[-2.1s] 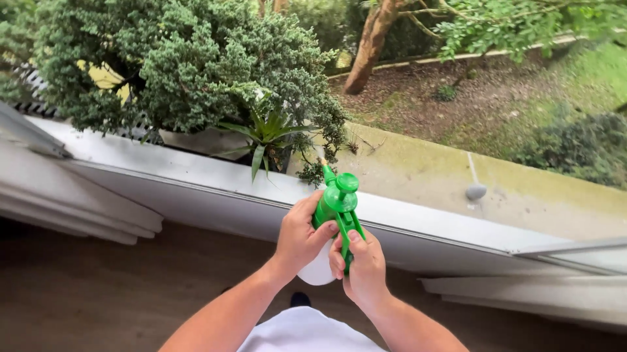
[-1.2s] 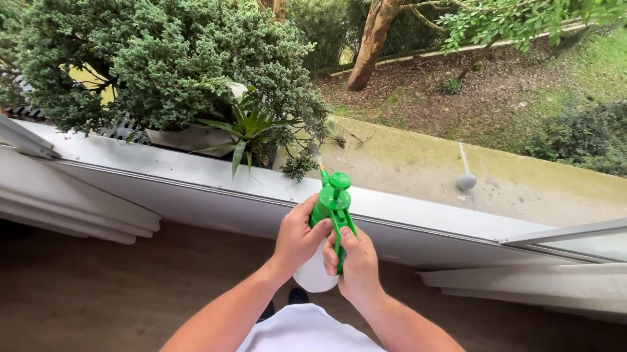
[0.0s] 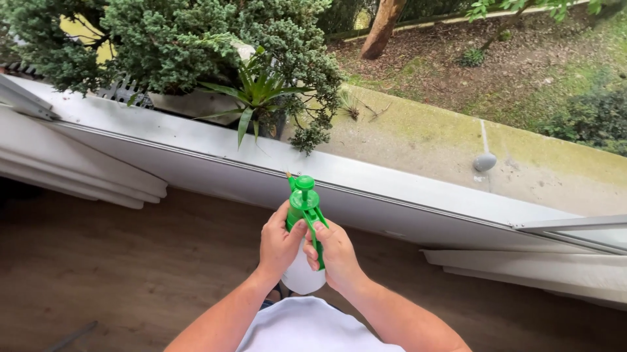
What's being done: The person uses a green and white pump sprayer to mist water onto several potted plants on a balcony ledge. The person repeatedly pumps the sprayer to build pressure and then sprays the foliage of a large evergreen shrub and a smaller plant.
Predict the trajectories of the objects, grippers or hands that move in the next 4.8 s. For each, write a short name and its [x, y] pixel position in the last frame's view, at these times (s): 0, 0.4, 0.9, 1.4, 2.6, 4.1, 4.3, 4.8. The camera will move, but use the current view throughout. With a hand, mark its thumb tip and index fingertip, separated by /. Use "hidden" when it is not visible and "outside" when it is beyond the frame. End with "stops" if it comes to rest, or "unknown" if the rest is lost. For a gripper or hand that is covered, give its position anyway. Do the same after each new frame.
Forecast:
green and white pump sprayer: [305, 233] [325, 239] [318, 227] [345, 230] [443, 195] [430, 205] [433, 208] [462, 158]
left hand: [305, 218]/[307, 212] [329, 224]/[333, 215] [320, 226]/[318, 200] [350, 229]/[345, 200] [441, 171]/[431, 169] [438, 192]/[419, 180] [435, 191]/[421, 181] [478, 181]/[445, 163]
right hand: [314, 224]/[311, 240] [339, 231]/[331, 247] [332, 235]/[325, 250] [374, 238]/[350, 252] [461, 163]/[450, 181] [437, 179]/[438, 202] [452, 175]/[436, 203] [491, 149]/[444, 157]

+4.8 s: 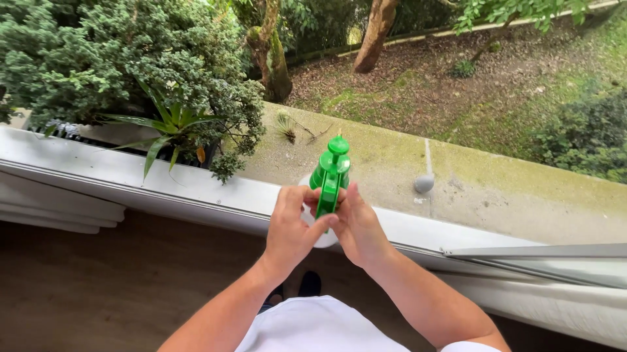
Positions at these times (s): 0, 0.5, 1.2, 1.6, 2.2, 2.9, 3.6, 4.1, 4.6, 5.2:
green and white pump sprayer: [328, 193] [313, 149] [330, 151] [331, 155] [331, 155] [328, 154] [326, 146] [323, 156] stops
left hand: [339, 218]/[313, 198] [316, 154]/[304, 155] [326, 160]/[320, 155] [326, 172]/[318, 163] [355, 148]/[345, 131] [361, 106]/[343, 114] [386, 105]/[349, 105] [360, 124]/[343, 129] [374, 117]/[353, 116] [363, 130]/[345, 130]
right hand: [355, 183]/[317, 191] [312, 171]/[309, 151] [318, 156]/[330, 132] [321, 161]/[329, 139] [314, 157]/[325, 146] [313, 166]/[324, 158] [312, 159]/[325, 150] [309, 153]/[322, 145] [313, 166]/[323, 153] [313, 161]/[329, 148]

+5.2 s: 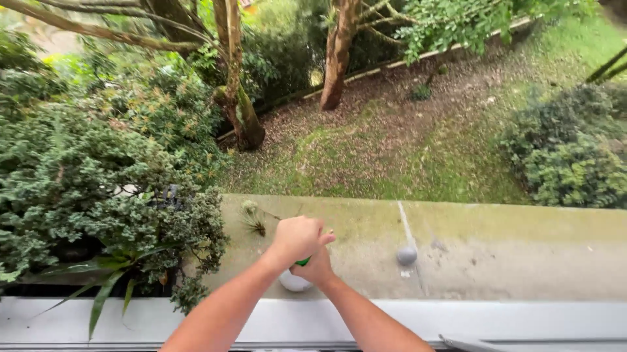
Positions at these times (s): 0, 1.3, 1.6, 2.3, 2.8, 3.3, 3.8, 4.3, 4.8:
left hand: [331, 237]/[313, 238] [335, 246]/[315, 242] [347, 234]/[321, 236] [331, 245]/[311, 244] [341, 222]/[316, 223] [332, 242]/[310, 242] [344, 218]/[317, 220] [338, 244]/[314, 241] [343, 224]/[316, 227]
right hand: [287, 264]/[301, 244] [289, 268]/[297, 248] [290, 266]/[297, 253] [284, 270]/[293, 245] [288, 268]/[300, 261] [285, 268]/[297, 245] [290, 268]/[300, 257] [285, 268]/[297, 248] [290, 269]/[299, 256]

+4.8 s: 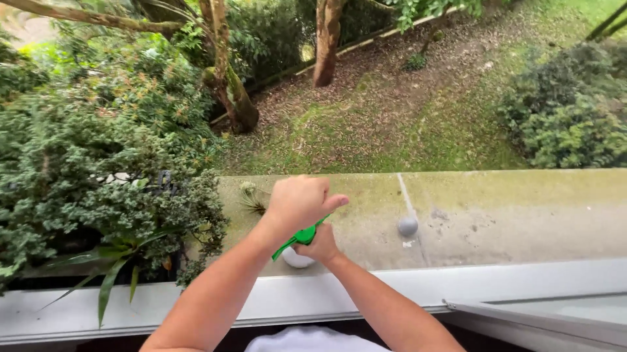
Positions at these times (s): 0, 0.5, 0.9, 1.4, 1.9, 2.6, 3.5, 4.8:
green and white pump sprayer: [300, 243] [301, 246] [300, 240] [301, 246] [300, 242] [300, 236] [258, 244] outside
left hand: [347, 198]/[320, 202] [341, 222]/[318, 220] [346, 193]/[318, 198] [339, 210]/[318, 212] [334, 207]/[315, 209] [296, 227]/[283, 229] [245, 265]/[261, 272] outside
right hand: [295, 247]/[303, 233] [296, 245]/[302, 221] [295, 243]/[305, 235] [296, 240]/[301, 224] [289, 235]/[298, 216] [288, 240]/[296, 220] [263, 255]/[243, 224] outside

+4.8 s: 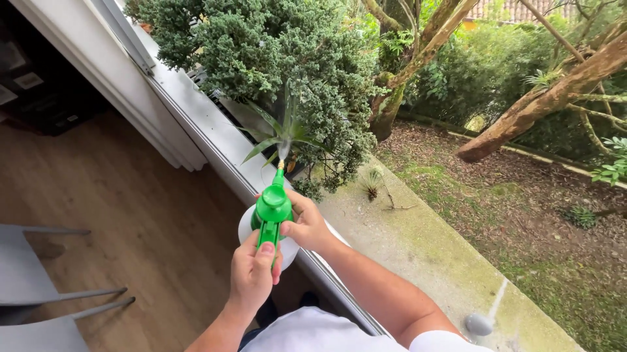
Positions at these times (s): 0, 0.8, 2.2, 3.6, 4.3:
green and white pump sprayer: [270, 221] [262, 220] [279, 229] [319, 260] [343, 236]
left hand: [269, 243]/[277, 257] [263, 240]/[271, 257] [272, 243]/[279, 260] [327, 240]/[326, 260] [355, 217]/[348, 240]
right hand: [284, 227]/[261, 198] [278, 224]/[255, 200] [294, 232]/[278, 210] [334, 239]/[325, 236] [367, 219]/[356, 221]

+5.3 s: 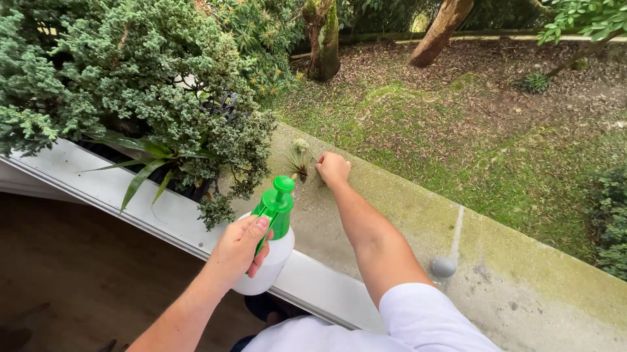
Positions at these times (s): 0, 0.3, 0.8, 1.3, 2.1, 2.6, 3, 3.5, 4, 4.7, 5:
green and white pump sprayer: [267, 235] [268, 223] [263, 226] [258, 230] [254, 233] [257, 235] [258, 238] [251, 260] [245, 273] [247, 272] [236, 288]
thin forked twig: [316, 160] [317, 159] [319, 166] [326, 181] [326, 182] [323, 182] [323, 182] [322, 199] stops
left hand: [263, 218]/[270, 239] [259, 214]/[266, 233] [255, 216]/[261, 235] [253, 220]/[258, 240] [249, 223]/[254, 242] [253, 223]/[256, 242] [256, 227]/[258, 246] [260, 238]/[260, 260] [259, 245]/[261, 266] [257, 241]/[262, 264] [245, 253]/[251, 275]
right hand: [316, 166]/[318, 164] [322, 167]/[320, 167] [322, 172]/[320, 173] [341, 183]/[338, 183] [338, 185]/[341, 185] [322, 198]/[322, 196] [319, 197]/[320, 197] [287, 236]/[266, 223] [254, 267]/[259, 241] [256, 260]/[258, 242] [246, 272]/[248, 255]

